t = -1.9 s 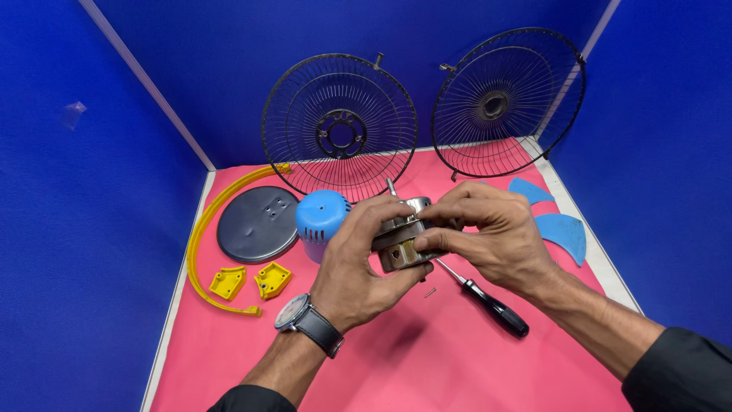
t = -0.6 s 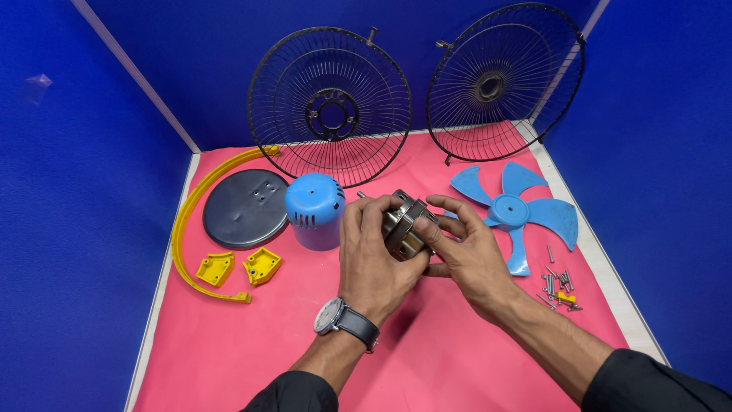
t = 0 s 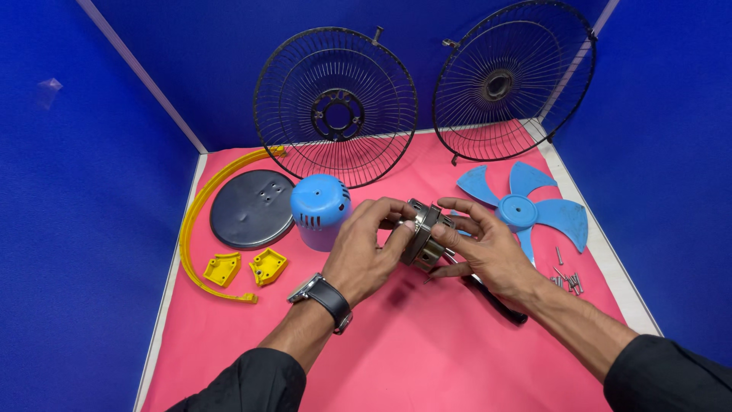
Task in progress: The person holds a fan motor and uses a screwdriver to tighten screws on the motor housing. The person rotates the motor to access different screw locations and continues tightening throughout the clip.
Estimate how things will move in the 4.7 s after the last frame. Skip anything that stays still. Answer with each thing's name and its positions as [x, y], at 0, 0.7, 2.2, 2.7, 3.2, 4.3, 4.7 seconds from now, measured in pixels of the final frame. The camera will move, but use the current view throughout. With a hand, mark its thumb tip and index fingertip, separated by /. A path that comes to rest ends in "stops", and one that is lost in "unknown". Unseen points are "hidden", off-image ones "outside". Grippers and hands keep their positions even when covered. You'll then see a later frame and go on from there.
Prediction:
metal fan motor: [423, 236] [428, 228] [422, 222] [417, 223] [413, 222] [412, 213] [412, 212]
left hand: [408, 229]/[408, 213] [418, 215]/[408, 209] [402, 220]/[398, 218] [398, 219]/[394, 220] [394, 217]/[389, 218] [393, 211]/[385, 208] [394, 212]/[386, 207]
right hand: [438, 228]/[438, 204] [441, 223]/[442, 195] [433, 223]/[435, 192] [429, 233]/[429, 198] [423, 229]/[423, 199] [422, 231]/[423, 190] [425, 228]/[426, 190]

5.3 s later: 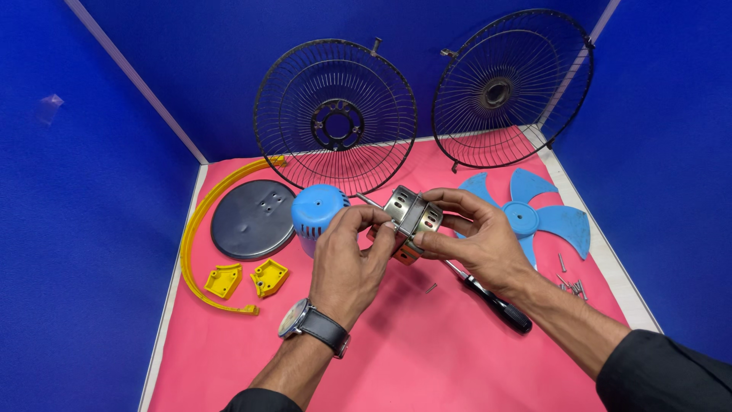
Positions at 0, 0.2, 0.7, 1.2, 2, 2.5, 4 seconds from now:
left hand: [388, 225]/[384, 218] [389, 226]/[382, 220] [389, 229]/[387, 221] [393, 233]/[389, 221] [399, 217]/[392, 216] [400, 219]/[382, 212] [382, 207]/[353, 193]
right hand: [423, 240]/[423, 199] [422, 240]/[422, 201] [429, 236]/[427, 203] [432, 236]/[426, 203] [434, 233]/[429, 199] [431, 233]/[426, 198] [431, 214]/[421, 197]

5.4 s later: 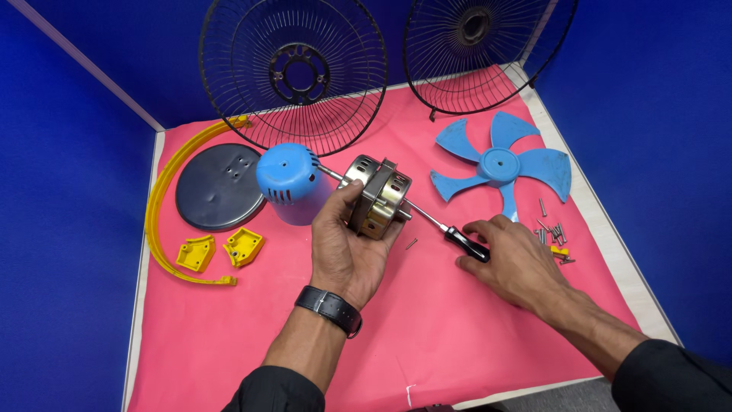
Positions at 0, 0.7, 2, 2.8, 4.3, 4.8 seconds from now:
metal fan motor: [375, 198] [370, 177] [249, 166] [253, 178] [230, 199] [236, 197]
black-handled screwdriver: [455, 237] [471, 217] [383, 229] [379, 229] [351, 241] [348, 242]
left hand: [354, 181]/[371, 174] [350, 157]/[360, 156] [200, 154]/[241, 136] [209, 168]/[241, 153] [183, 191]/[213, 175] [194, 188]/[219, 173]
right hand: [462, 263]/[470, 231] [478, 233]/[481, 219] [438, 230]/[428, 191] [430, 231]/[418, 191] [410, 237]/[400, 201] [409, 238]/[399, 204]

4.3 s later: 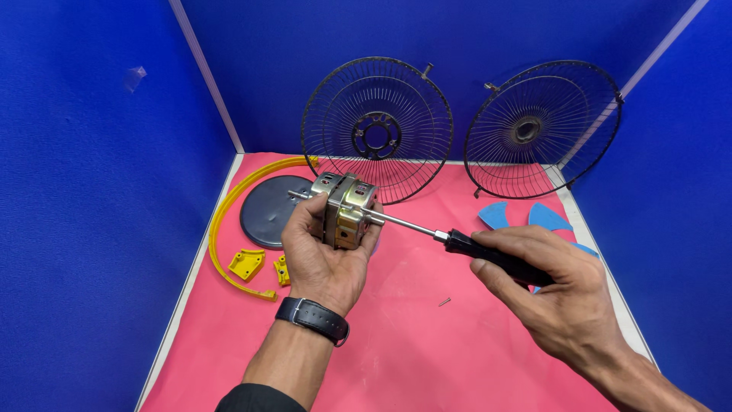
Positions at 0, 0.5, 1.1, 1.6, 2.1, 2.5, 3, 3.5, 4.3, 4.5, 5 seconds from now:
metal fan motor: [343, 209] [349, 209] [341, 203] [345, 207] [344, 205] [343, 206] [341, 206] [343, 203] [346, 200] [347, 197] [343, 187]
black-handled screwdriver: [461, 243] [460, 242] [444, 249] [451, 245] [455, 240] [452, 243] [448, 248] [452, 244] [452, 244] stops
left hand: [320, 195]/[333, 190] [328, 194]/[340, 190] [315, 189]/[340, 182] [320, 195]/[336, 189] [322, 192]/[336, 183] [322, 194]/[334, 186] [320, 196]/[331, 187] [325, 196]/[332, 182] [331, 194]/[325, 176] [338, 195]/[317, 168] [362, 201]/[309, 155]
right hand: [480, 268]/[477, 238] [480, 268]/[477, 240] [467, 285]/[465, 235] [487, 253]/[483, 239] [481, 265]/[482, 238] [478, 275]/[481, 245] [478, 278]/[480, 249] [478, 272]/[479, 245] [478, 271]/[478, 245] [472, 273]/[468, 246] [475, 275]/[472, 252]

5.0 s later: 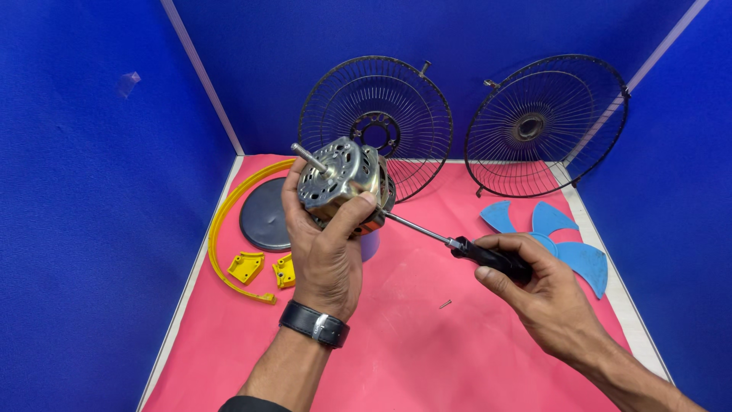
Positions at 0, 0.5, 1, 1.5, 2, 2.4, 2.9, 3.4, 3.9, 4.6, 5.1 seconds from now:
metal fan motor: [347, 185] [353, 182] [356, 188] [338, 198] [332, 201] [329, 200] [331, 206] [333, 209] [334, 207] [336, 213] [334, 206]
black-handled screwdriver: [461, 246] [465, 250] [461, 249] [450, 238] [438, 239] [431, 239] [430, 235] [428, 241] stops
left hand: [366, 199]/[312, 154] [378, 203]/[318, 146] [352, 191]/[332, 160] [321, 190]/[329, 177] [312, 190]/[325, 181] [308, 191]/[323, 182] [307, 194]/[323, 182] [309, 194]/[326, 184] [311, 199]/[312, 177] [311, 199]/[329, 189] [308, 195]/[326, 185]
right hand: [480, 274]/[476, 251] [486, 279]/[480, 254] [477, 287]/[489, 259] [479, 269]/[492, 243] [465, 271]/[479, 243] [466, 273]/[474, 242] [458, 265]/[467, 238] [465, 277]/[461, 237] [464, 271]/[455, 238] [456, 273]/[463, 241] [466, 264]/[470, 254]

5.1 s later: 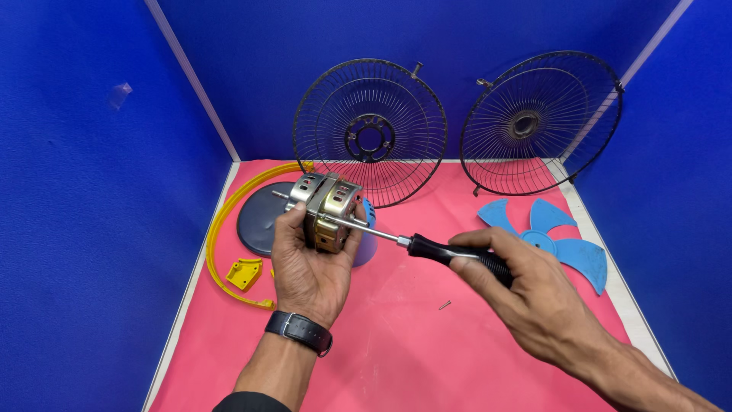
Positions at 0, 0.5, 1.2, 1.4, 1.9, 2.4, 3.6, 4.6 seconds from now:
right hand: [460, 265]/[464, 254] [463, 267]/[459, 246] [469, 278]/[472, 241] [466, 265]/[465, 246] [464, 260]/[453, 267] [470, 268]/[467, 233] [456, 294]/[459, 239] [471, 265]/[468, 229]

